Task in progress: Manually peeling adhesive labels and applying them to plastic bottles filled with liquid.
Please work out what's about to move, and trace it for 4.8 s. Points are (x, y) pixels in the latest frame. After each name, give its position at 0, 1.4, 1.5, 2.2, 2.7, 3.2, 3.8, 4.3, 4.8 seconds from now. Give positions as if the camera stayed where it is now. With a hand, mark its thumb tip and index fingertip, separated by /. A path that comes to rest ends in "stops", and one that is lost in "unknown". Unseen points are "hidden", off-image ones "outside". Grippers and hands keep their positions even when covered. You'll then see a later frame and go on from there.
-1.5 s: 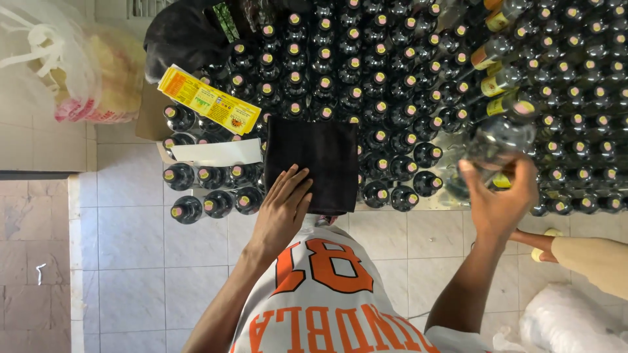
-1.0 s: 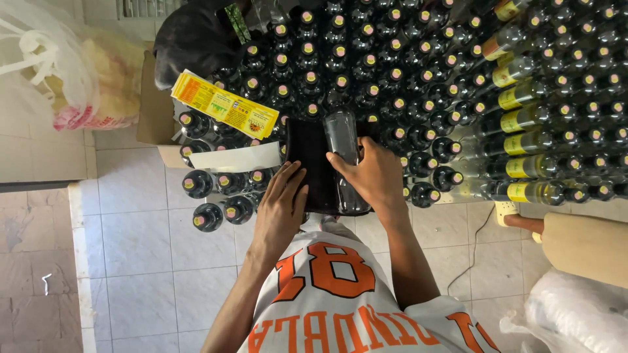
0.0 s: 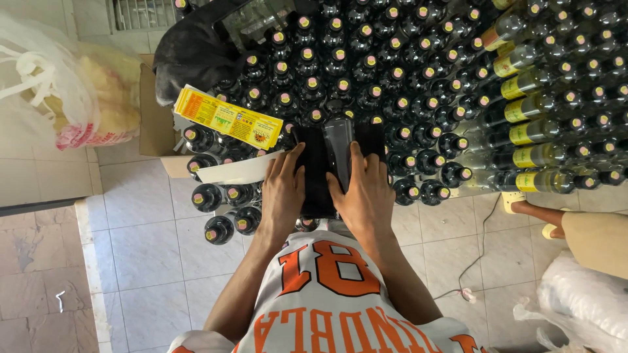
yellow adhesive label: (231, 118) (231, 118) (231, 118) (231, 118) (231, 118) (231, 118) (231, 118) (300, 150) (380, 199)
left hand: (301, 168)/(303, 143) (337, 182)/(325, 159) (337, 182)/(325, 159) (317, 183)/(307, 159) (275, 154)/(264, 139) (273, 151)/(272, 140) (271, 152)/(273, 146) (289, 170)/(291, 170) (377, 219)/(379, 207)
right hand: (328, 176)/(354, 146) (364, 182)/(362, 167) (365, 183)/(362, 168) (378, 178)/(377, 169) (410, 177)/(410, 175) (417, 179)/(416, 175) (420, 178)/(419, 174) (424, 190)/(427, 179) (380, 215)/(392, 196)

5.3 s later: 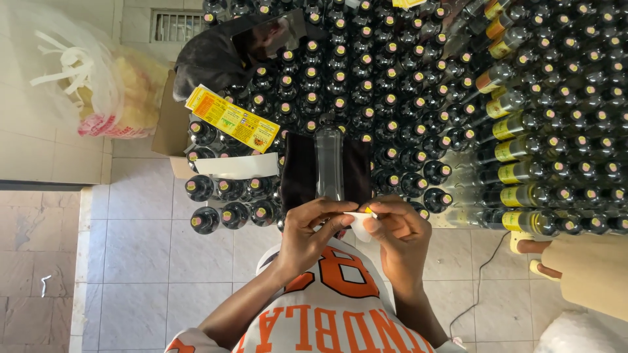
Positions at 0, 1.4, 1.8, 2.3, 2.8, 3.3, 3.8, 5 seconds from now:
yellow adhesive label: (361, 213) (364, 234) (342, 233) (381, 201) (395, 212) (329, 204) (327, 200) (336, 166)
white label backing strip: hidden hidden (325, 222) (226, 171) stops
left hand: (351, 219)/(355, 205) (364, 260)/(370, 217) (302, 212)/(327, 211) (175, 174)/(178, 158) (206, 176)/(205, 166) (316, 223)/(316, 201) (301, 193)/(303, 192) (320, 153)/(318, 152)
right hand: (367, 219)/(373, 209) (362, 247)/(361, 239) (351, 243)/(351, 234) (419, 220)/(420, 213) (422, 232)/(424, 224) (325, 260)/(323, 235) (343, 211)/(345, 207) (348, 159)/(352, 168)

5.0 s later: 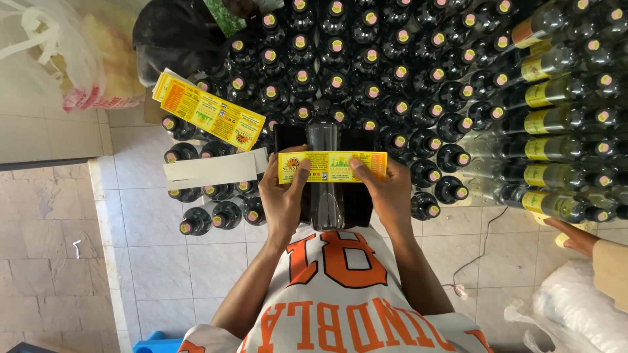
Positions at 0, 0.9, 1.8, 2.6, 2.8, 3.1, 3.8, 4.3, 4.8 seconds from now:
clear plastic bottle with black cap: (325, 167) (325, 167) (325, 167) (377, 172) (378, 164) (353, 173) (356, 189) (369, 199) (380, 202)
yellow adhesive label: (332, 167) (331, 165) (328, 164) (376, 208) (376, 194) (361, 215) (362, 208) (369, 211) (378, 216)
left hand: (311, 161)/(309, 157) (308, 161)/(307, 157) (307, 161)/(307, 156) (335, 196)/(321, 175) (326, 209)/(320, 198) (341, 236)/(332, 195) (322, 204)/(337, 179) (340, 204)/(346, 186) (354, 214)/(357, 197)
right hand: (345, 161)/(351, 168) (344, 157)/(348, 164) (340, 164)/(350, 167) (345, 229)/(355, 192) (341, 227)/(355, 193) (329, 224)/(352, 192) (337, 245)/(331, 210) (376, 254)/(342, 226) (408, 254)/(360, 246)

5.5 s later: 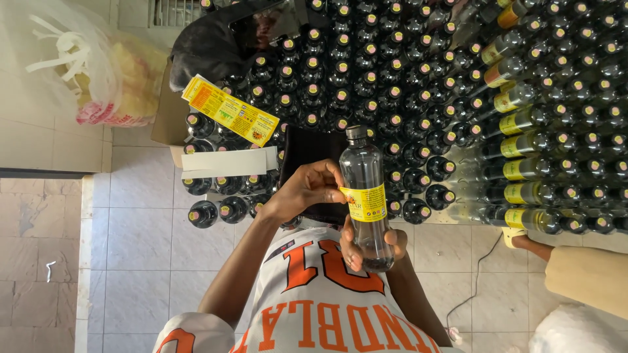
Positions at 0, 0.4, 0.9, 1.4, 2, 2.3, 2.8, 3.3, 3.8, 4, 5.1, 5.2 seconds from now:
clear plastic bottle with black cap: (366, 198) (361, 200) (358, 201) (365, 198) (360, 195) (359, 194) (358, 182) (359, 173) (330, 182) (323, 185) (331, 180) (331, 183)
yellow adhesive label: (366, 203) (361, 205) (357, 203) (360, 200) (362, 200) (360, 201) (363, 200) (366, 199) (340, 208) (335, 210) (338, 199) (338, 197)
left hand: (345, 198)/(346, 184) (338, 201)/(332, 181) (333, 204)/(317, 182) (335, 202)/(326, 176) (337, 195)/(332, 192) (325, 197)/(323, 193) (331, 182)/(322, 178) (336, 200)/(339, 182) (305, 182)/(323, 160) (295, 182)/(318, 159) (337, 196)/(314, 150) (340, 193)/(313, 148)
right hand: (394, 242)/(350, 239) (396, 241)/(348, 240) (394, 234)/(349, 240) (395, 236)/(351, 238) (364, 238)/(337, 214) (361, 236)/(339, 218) (343, 236)/(350, 203) (336, 207)/(364, 185) (330, 207)/(353, 188) (324, 211)/(345, 190) (331, 223)/(334, 202) (332, 222)/(334, 203)

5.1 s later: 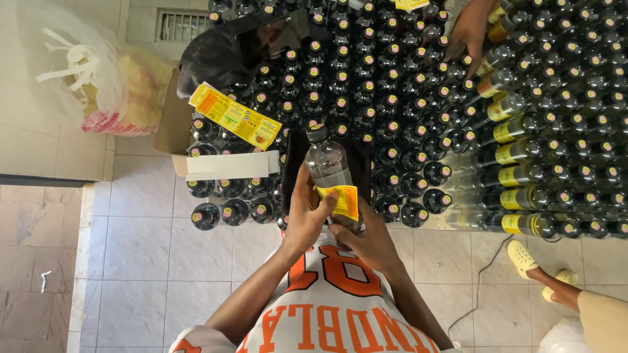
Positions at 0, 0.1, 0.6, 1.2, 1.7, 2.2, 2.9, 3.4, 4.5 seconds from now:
clear plastic bottle with black cap: (333, 180) (332, 183) (335, 180) (339, 178) (340, 177) (344, 178) (419, 218) (538, 251) (497, 125)
yellow adhesive label: (339, 200) (339, 198) (340, 195) (342, 191) (344, 188) (348, 185) (401, 229) (510, 245) (486, 127)
left hand: (338, 196)/(316, 153) (341, 193)/(315, 152) (347, 192)/(326, 155) (354, 195)/(325, 151) (358, 194)/(331, 152) (369, 191)/(354, 161) (425, 249)/(416, 208) (499, 277)/(519, 216) (418, 227)/(416, 205)
right hand: (332, 223)/(335, 203) (333, 222)/(335, 205) (343, 220)/(341, 207) (342, 214)/(350, 187) (344, 216)/(361, 188) (350, 214)/(373, 189) (497, 245)/(504, 206) (570, 253)/(578, 244) (506, 119)/(520, 108)

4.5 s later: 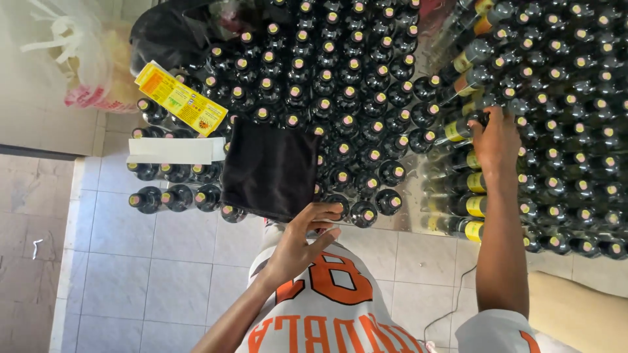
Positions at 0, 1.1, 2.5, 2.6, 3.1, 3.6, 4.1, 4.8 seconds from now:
folded black cloth: (271, 170) (271, 170) (271, 170) (271, 170) (258, 167) stops
clear plastic bottle with black cap: (388, 202) (392, 205) (259, 160) (260, 159) (256, 156) (257, 159) (257, 161) (232, 154)
yellow adhesive label: (182, 99) (182, 99) (182, 99) (182, 99) (182, 99) (182, 99) (182, 99) (281, 179)
left hand: (338, 232)/(341, 208) (251, 198)/(258, 189) (224, 167)/(216, 142) (229, 165)/(223, 148) (248, 156)/(247, 148) (210, 158)/(209, 144) (193, 137)/(195, 129) (241, 193)/(240, 181)
right hand: (471, 123)/(487, 112) (373, 212)/(389, 199) (247, 160)/(283, 141) (246, 161)/(283, 140) (246, 184)/(272, 149) (245, 182)/(275, 151) (252, 187)/(284, 153) (236, 189)/(245, 173)

